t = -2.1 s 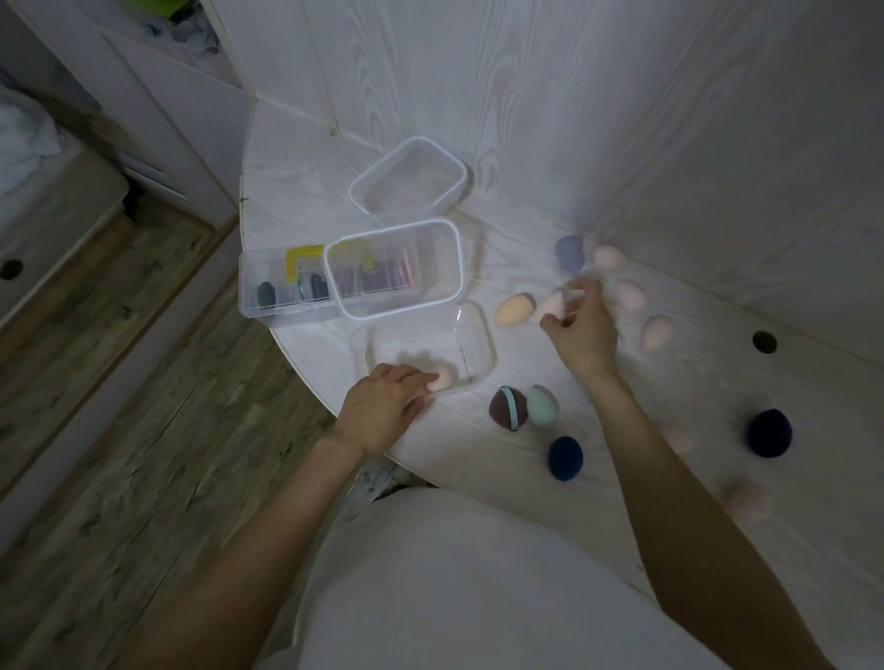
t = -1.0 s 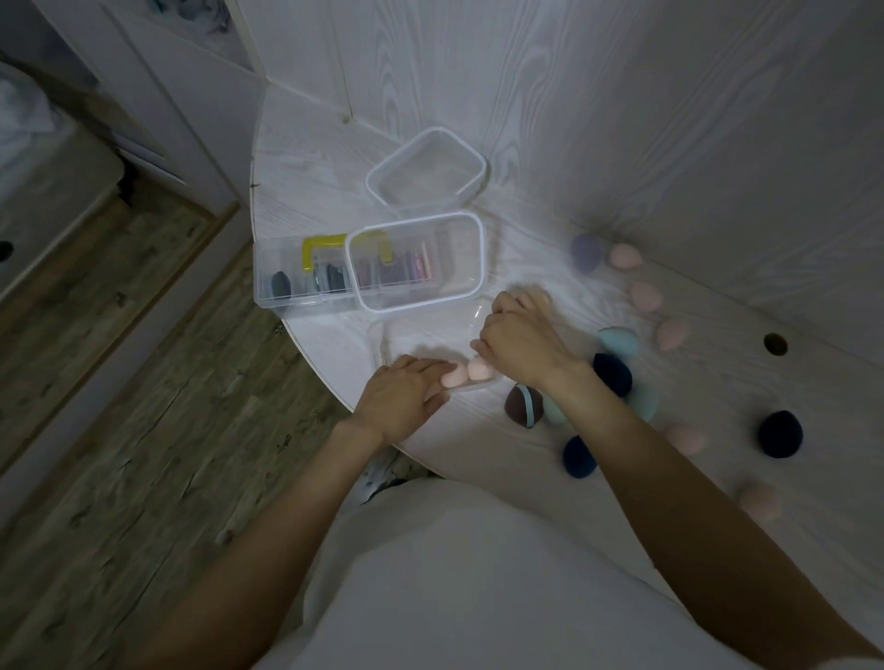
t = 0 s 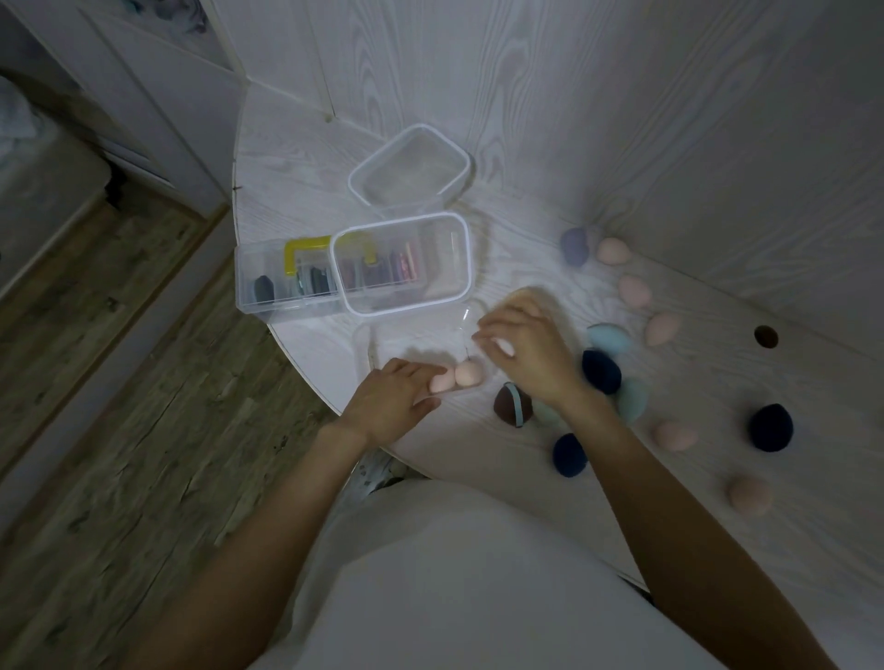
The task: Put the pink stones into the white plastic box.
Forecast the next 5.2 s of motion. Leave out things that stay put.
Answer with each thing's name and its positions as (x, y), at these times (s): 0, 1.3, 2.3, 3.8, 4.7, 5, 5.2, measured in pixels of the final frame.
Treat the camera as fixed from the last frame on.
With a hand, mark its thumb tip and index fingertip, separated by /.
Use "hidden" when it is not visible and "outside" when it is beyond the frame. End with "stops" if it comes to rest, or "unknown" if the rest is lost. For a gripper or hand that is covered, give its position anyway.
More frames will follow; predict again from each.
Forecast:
pink egg-shaped sponge: (443, 378) (442, 379) (471, 366) stops
peach-orange egg-shaped sponge: (522, 300) (458, 347) (489, 337) stops
pink egg-shaped sponge: (662, 329) (662, 329) (648, 335) (467, 343) (459, 343) stops
pink egg-shaped sponge: (634, 292) (634, 292) (634, 292) (629, 287) (466, 312) (473, 315) (477, 313)
left hand: (440, 396)/(445, 363) (440, 395)/(444, 361) (457, 386)/(468, 357) (461, 386)/(461, 343) (465, 383)/(466, 352) stops
right hand: (482, 339)/(475, 339) (459, 341)/(469, 335) (641, 331)/(641, 330) (620, 296)/(615, 294) (488, 314)/(481, 326) (496, 332)/(483, 324) (523, 341)/(519, 347)

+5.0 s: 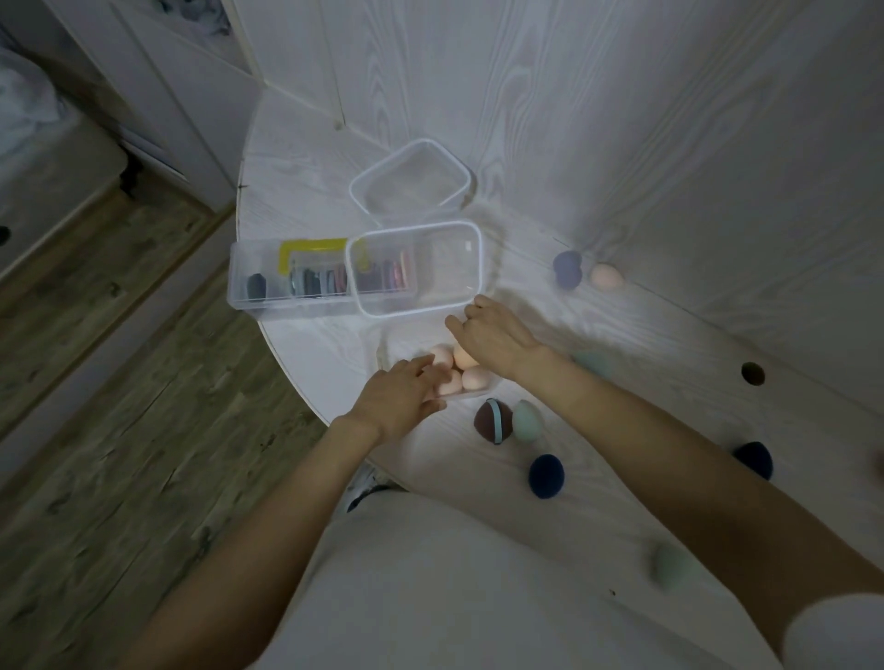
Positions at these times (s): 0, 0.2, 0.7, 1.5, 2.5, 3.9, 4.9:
pink egg-shaped sponge: (442, 358) (442, 358) (449, 355) (454, 343) hidden (460, 358) (457, 365)
pink egg-shaped sponge: (460, 329) (472, 330) (504, 332) stops
pink egg-shaped sponge: (605, 276) (605, 276) (605, 276) (541, 299) hidden (486, 338) (486, 338)
pink egg-shaped sponge: hidden hidden hidden hidden hidden (558, 376) (440, 357)
left hand: (444, 397)/(448, 368) (445, 398)/(449, 369) (447, 396)/(456, 368) (450, 388)/(456, 362) (451, 388)/(457, 367) (456, 399)/(452, 359) (435, 403)/(424, 356)
right hand: (482, 347)/(470, 339) (507, 358)/(503, 365) (541, 318)/(517, 302) (533, 302)/(542, 279) (461, 344)/(460, 341) (552, 375)/(568, 360) (438, 358)/(434, 338)

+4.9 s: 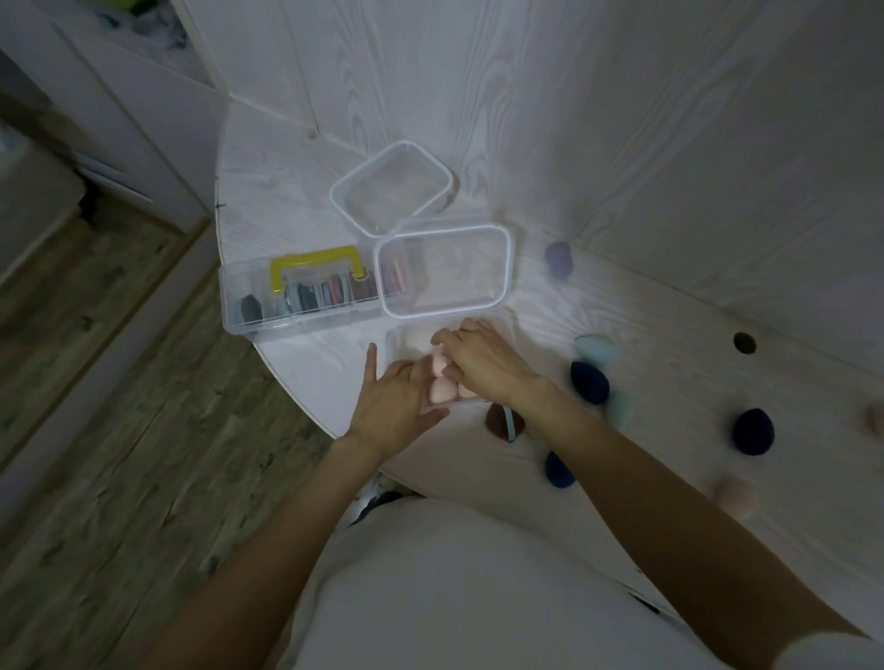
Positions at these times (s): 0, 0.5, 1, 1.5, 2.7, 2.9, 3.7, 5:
clear lidded box with white rim: (449, 359) (468, 360) (505, 351) (509, 352) (501, 363) stops
pink egg-shaped sponge: (464, 366) (462, 370) (491, 369) stops
pink egg-shaped sponge: (443, 359) (501, 359) stops
pink egg-shaped sponge: (735, 497) (735, 497) (697, 486) (692, 434) (475, 350) (480, 348) stops
left hand: (447, 407)/(430, 361) (467, 414)/(453, 374) (496, 411)/(479, 386) (504, 414)/(481, 378) (488, 423)/(476, 390) (499, 411)/(487, 363) (499, 358)/(492, 350) outside
right hand: (445, 362)/(438, 342) (480, 397)/(481, 404) (703, 486)/(688, 469) (693, 454)/(677, 432) (488, 351)/(486, 345) (496, 348)/(487, 344) (538, 374)/(524, 370) outside

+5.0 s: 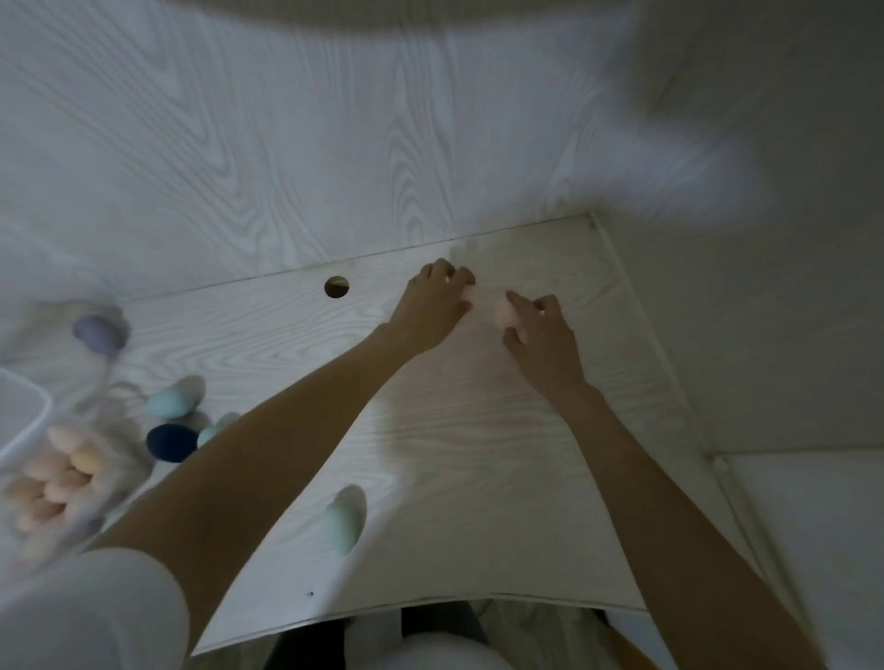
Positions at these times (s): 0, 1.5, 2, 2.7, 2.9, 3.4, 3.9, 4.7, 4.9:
clear lidded box with white rim: (62, 483) (62, 483) (62, 483) (65, 496) (40, 500) (42, 499) (45, 497) outside outside
pink egg-shaped sponge: (467, 292) hidden hidden hidden hidden hidden hidden outside outside
pink egg-shaped sponge: (508, 314) (35, 503) outside outside outside outside outside outside outside
left hand: (467, 298)/(467, 272) (23, 559)/outside (8, 580)/(25, 550) (25, 590)/outside outside outside outside outside outside
right hand: (509, 326)/(511, 287) (18, 526)/(22, 484) outside outside/(8, 529) outside outside/(5, 533) outside outside outside/(13, 490)

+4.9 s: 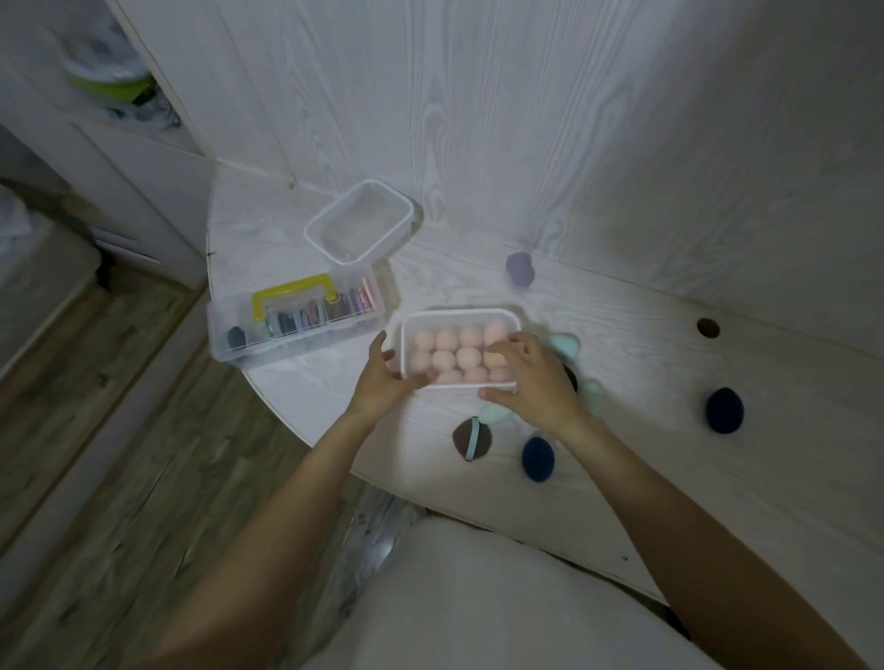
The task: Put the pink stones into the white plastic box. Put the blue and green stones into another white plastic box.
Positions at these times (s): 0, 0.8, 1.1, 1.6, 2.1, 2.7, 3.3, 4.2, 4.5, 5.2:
clear lidded box with white rim: (461, 349) (451, 277) (463, 270) (461, 259) stops
clear lidded box with white rim: (360, 222) (360, 222) (360, 222) (349, 175) (421, 349) (436, 350) (472, 337) stops
clear case with yellow handle: (298, 312) (298, 312) (298, 312) (298, 312) (298, 312) (298, 312) (298, 312) (298, 309) (303, 313) (311, 330)
brown puff with blue strap: (472, 438) (472, 438) (472, 438) (472, 438) (472, 438) (472, 438) (470, 439) (381, 406) stops
left hand: (434, 371)/(387, 333) (388, 266)/(375, 238) (392, 263)/(334, 205) (371, 224)/(308, 167) (424, 408)/(383, 326) (412, 383)/(380, 356) (409, 360)/(397, 351) (249, 331)/(268, 347) (267, 346)/(284, 361) (261, 363)/(285, 380)
right hand: (479, 391)/(490, 352) (493, 288)/(479, 250) (449, 282)/(438, 255) (432, 255)/(433, 221) (463, 362)/(463, 361) (477, 365)/(478, 375) (476, 462)/(465, 434) (379, 420)/(382, 386) (375, 407)/(375, 380) (348, 322)/(353, 330)

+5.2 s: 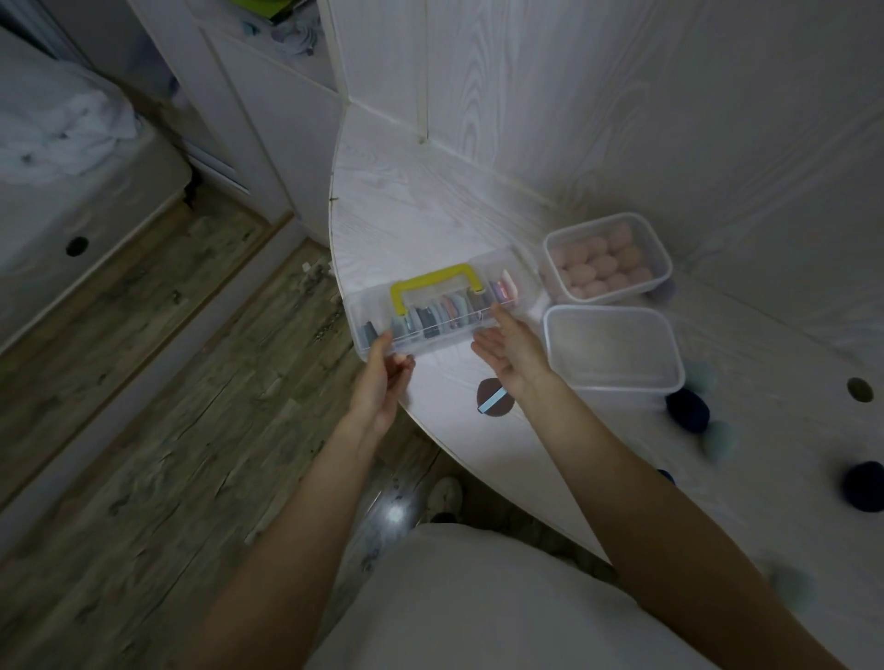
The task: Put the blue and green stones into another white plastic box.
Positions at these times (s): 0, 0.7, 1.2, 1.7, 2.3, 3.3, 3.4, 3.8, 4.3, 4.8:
clear lidded box with white rim: (613, 349) (613, 349) (613, 349) (613, 349) (613, 349) (613, 349) (613, 349) (613, 349) (596, 360) (568, 374)
brown puff with blue strap: (495, 398) (490, 398) (393, 301) (375, 308) (375, 310) hidden hidden hidden hidden hidden
left hand: (393, 331)/(411, 353) (372, 322)/(370, 298) (357, 287)/(357, 267) (357, 286)/(357, 268) (358, 287)/(358, 268) (423, 348)/(408, 298) (436, 345)/(418, 297) (456, 332)/(446, 312) (524, 372)/(540, 348) (504, 394)/(504, 371)
right hand: (486, 307)/(483, 314) (490, 403)/(491, 359) (390, 317)/(404, 301) (376, 324)/(385, 307) (380, 328)/(386, 311) (499, 339)/(494, 286) (495, 350)/(497, 292) (555, 345)/(564, 300) (674, 418)/(668, 378) (672, 267)/(665, 283)

